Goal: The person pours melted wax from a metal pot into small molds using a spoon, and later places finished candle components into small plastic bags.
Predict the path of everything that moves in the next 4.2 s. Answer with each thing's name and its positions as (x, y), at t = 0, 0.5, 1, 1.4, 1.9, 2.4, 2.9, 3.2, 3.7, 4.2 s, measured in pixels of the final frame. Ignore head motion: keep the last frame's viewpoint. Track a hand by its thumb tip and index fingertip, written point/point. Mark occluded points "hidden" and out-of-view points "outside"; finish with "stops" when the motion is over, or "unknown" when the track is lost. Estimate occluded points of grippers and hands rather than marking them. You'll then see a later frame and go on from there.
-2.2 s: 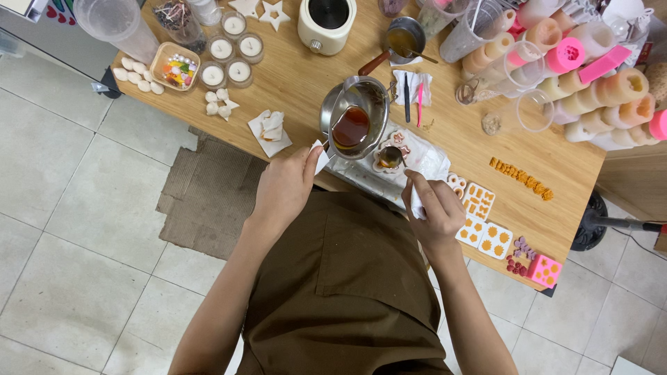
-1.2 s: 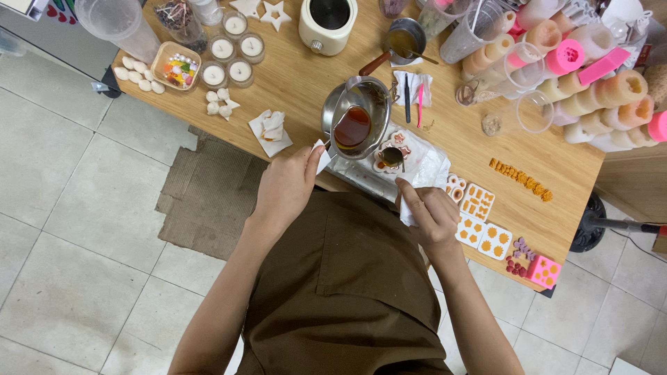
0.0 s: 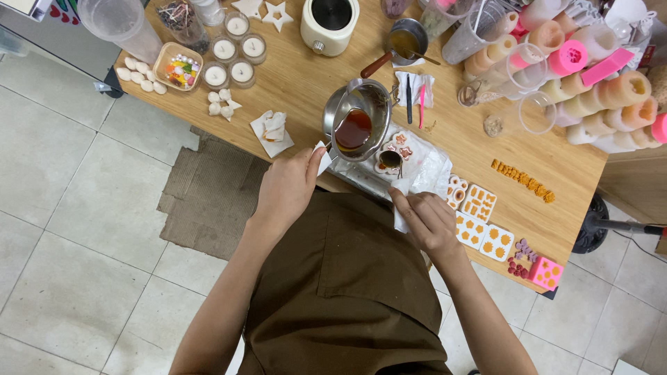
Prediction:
steel melting pot: (356, 120) (356, 120) (357, 122) (359, 124) (363, 123) (375, 100) (355, 41) outside outside outside
metal spoon: (390, 159) (389, 160) (389, 161) (388, 162) (389, 130) (361, 116) (321, 2) stops
folded white paper towel: (323, 158) (323, 159) (323, 160) (324, 161) (323, 162) (328, 147) (315, 97) (300, 21) (304, 18) (321, 28)
small white tissue: (400, 217) (399, 217) (400, 218) (400, 221) (460, 161) (419, 84) (433, 63) (481, 78) (446, 141) (432, 121)
left hand: (322, 151)/(312, 170) (322, 150)/(312, 168) (322, 152)/(311, 169) (322, 152)/(311, 168) (320, 150)/(311, 168) (311, 140)/(309, 165) (298, 100)/(305, 132) (280, 31)/(288, 68) (279, 20)/(289, 54) (282, 24)/(271, 28)
right hand: (398, 197)/(393, 186) (399, 198)/(394, 187) (401, 200)/(394, 190) (399, 206)/(396, 193) (446, 139)/(447, 129) (406, 80)/(405, 72) (430, 51)/(446, 24) (483, 67)/(487, 55) (444, 150)/(451, 144) (435, 125)/(448, 125)

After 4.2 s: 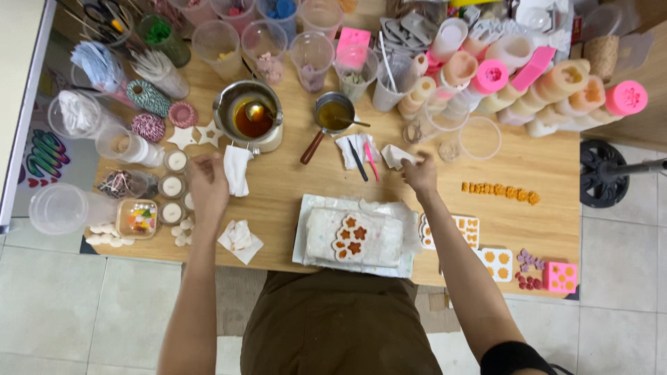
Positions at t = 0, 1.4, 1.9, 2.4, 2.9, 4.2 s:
white flower-shaped silicone mold: (350, 237) (349, 239) (358, 236) (373, 234) (377, 234) (384, 229)
small white tissue: (398, 157) (388, 144) stops
left hand: (217, 154)/(211, 157) (319, 268)/(301, 221) (318, 266)/(300, 221) (320, 265)/(302, 220) (359, 259)/(348, 219) (374, 249)/(372, 216)
right hand: (403, 157)/(417, 150) (366, 248)/(340, 227) (371, 249)/(354, 221) (380, 249)/(373, 217) (379, 254)/(381, 213) (411, 226)/(399, 223)

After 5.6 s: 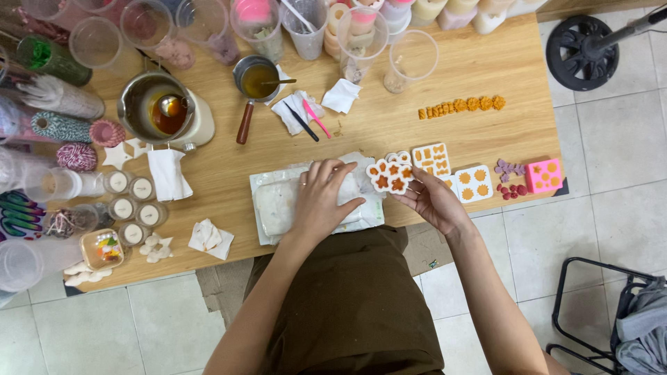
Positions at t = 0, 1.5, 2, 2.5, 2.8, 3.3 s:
white flower-shaped silicone mold: (390, 176) (464, 132) (460, 132) (456, 128) (460, 137) (457, 141)
left hand: (363, 204)/(353, 166) (330, 205)/(318, 175) (329, 207)/(316, 179) (323, 207)/(316, 180) (321, 210)/(315, 184) (314, 209)/(308, 184)
right hand: (418, 169)/(402, 169) (489, 132)/(476, 131) (489, 123)/(481, 126) (472, 122)/(452, 113) (475, 129)/(461, 120) (476, 134)/(468, 126)

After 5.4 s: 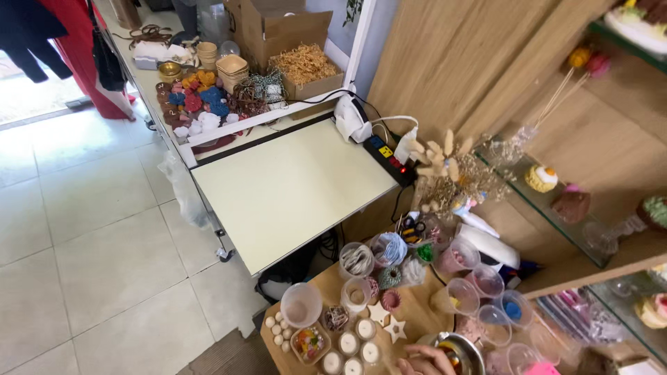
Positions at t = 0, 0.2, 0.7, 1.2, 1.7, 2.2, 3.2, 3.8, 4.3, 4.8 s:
bunch of white wax pieces: (203, 125) (203, 125) (203, 125) (203, 125) (203, 125) (219, 116) (209, 83) (209, 88) stops
right hand: (406, 353)/(408, 355) (379, 333)/(380, 335) (183, 251)/(185, 252) (156, 145)/(165, 139) (199, 99)/(207, 83) (212, 108)/(218, 101) (191, 65)/(198, 57) (233, 108)/(236, 107) (235, 94)/(238, 96) (230, 88)/(234, 86)

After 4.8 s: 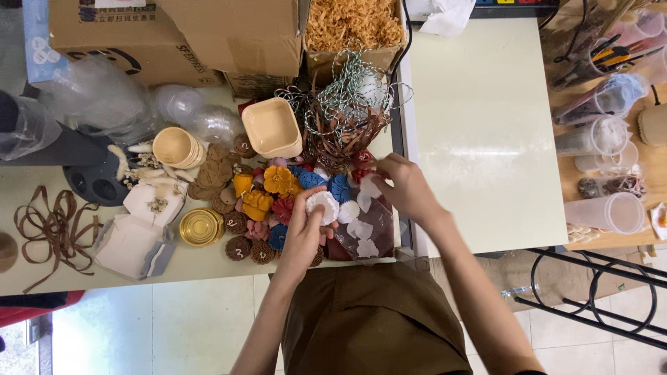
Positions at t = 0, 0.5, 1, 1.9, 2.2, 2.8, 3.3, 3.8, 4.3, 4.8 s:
bunch of white wax pieces: (322, 207) (326, 209) (356, 208) (339, 214) (313, 207) (356, 221) (351, 232) (334, 222) (321, 227) (318, 234)
small clear plastic bag: (365, 225) (365, 225) (368, 226) (374, 228) (360, 223) (371, 206) (371, 206) (366, 229) (358, 227) (348, 227)
left hand: (318, 208)/(326, 192) (323, 209)/(328, 192) (350, 211)/(350, 189) (335, 215)/(346, 200) (310, 210)/(318, 195) (348, 228)/(360, 213) (340, 222)/(359, 215) (328, 225)/(341, 208) (315, 232)/(326, 213) (311, 236)/(322, 220)
right hand: (374, 178)/(372, 170) (361, 198)/(360, 196) (374, 214)/(374, 203) (388, 221)/(388, 207) (374, 228)/(371, 215) (364, 229)/(369, 219) (361, 242)/(358, 229) (374, 234)/(372, 220) (375, 242)/(382, 227) (372, 226)/(371, 220)

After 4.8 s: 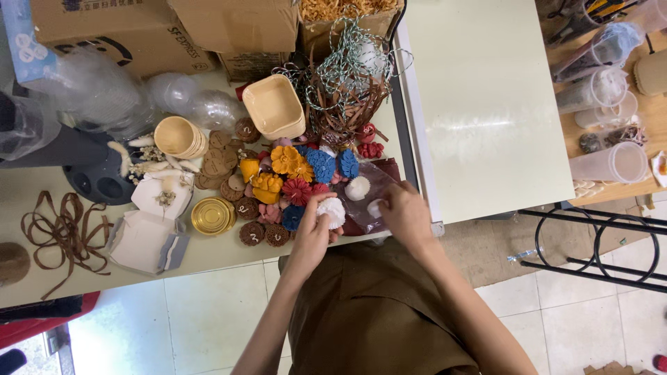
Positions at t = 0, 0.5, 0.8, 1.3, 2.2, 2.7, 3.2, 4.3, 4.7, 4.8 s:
bunch of white wax pieces: (330, 213) (345, 216) (344, 217) (322, 218) (340, 220) (342, 224) (334, 223) (347, 200) (334, 193) (334, 193)
round white wax disc: (357, 189) (357, 189) (357, 189) (357, 189) (357, 189) (357, 189) (358, 186) (391, 178) (361, 194) (360, 191)
left hand: (326, 213)/(335, 196) (339, 214)/(349, 199) (340, 220)/(352, 201) (319, 222)/(329, 209) (335, 221)/(348, 209) (339, 225)/(350, 214) (333, 225)/(340, 210) (344, 203)/(346, 191) (334, 196)/(335, 185) (335, 196)/(335, 185)
right hand: (385, 198)/(383, 193) (354, 220)/(356, 207) (352, 218)/(360, 203) (358, 205)/(367, 189) (349, 243)/(346, 230) (357, 248)/(349, 235) (366, 196)/(362, 186) (404, 171)/(403, 158) (372, 186)/(373, 173) (371, 186)/(374, 172)

